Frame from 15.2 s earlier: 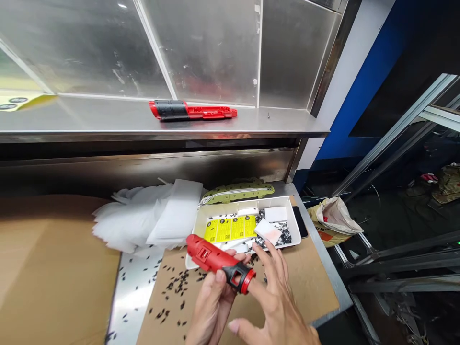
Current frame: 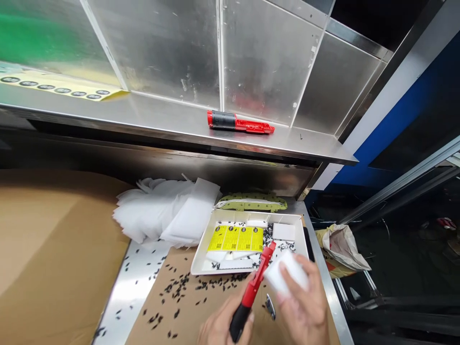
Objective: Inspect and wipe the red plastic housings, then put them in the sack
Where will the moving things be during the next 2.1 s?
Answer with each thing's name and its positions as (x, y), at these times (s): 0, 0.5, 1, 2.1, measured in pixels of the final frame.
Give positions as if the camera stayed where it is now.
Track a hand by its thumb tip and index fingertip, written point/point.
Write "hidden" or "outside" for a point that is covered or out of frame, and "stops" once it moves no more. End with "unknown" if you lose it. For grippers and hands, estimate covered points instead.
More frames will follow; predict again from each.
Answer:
red and black plastic housing: (253, 288) hidden hidden (283, 317)
white wiping sponge: (286, 273) (280, 266) (320, 286) (307, 307)
right hand: (282, 291)/(277, 269) (281, 271)/(272, 252) (320, 283)/(315, 270) (308, 316)/(299, 295)

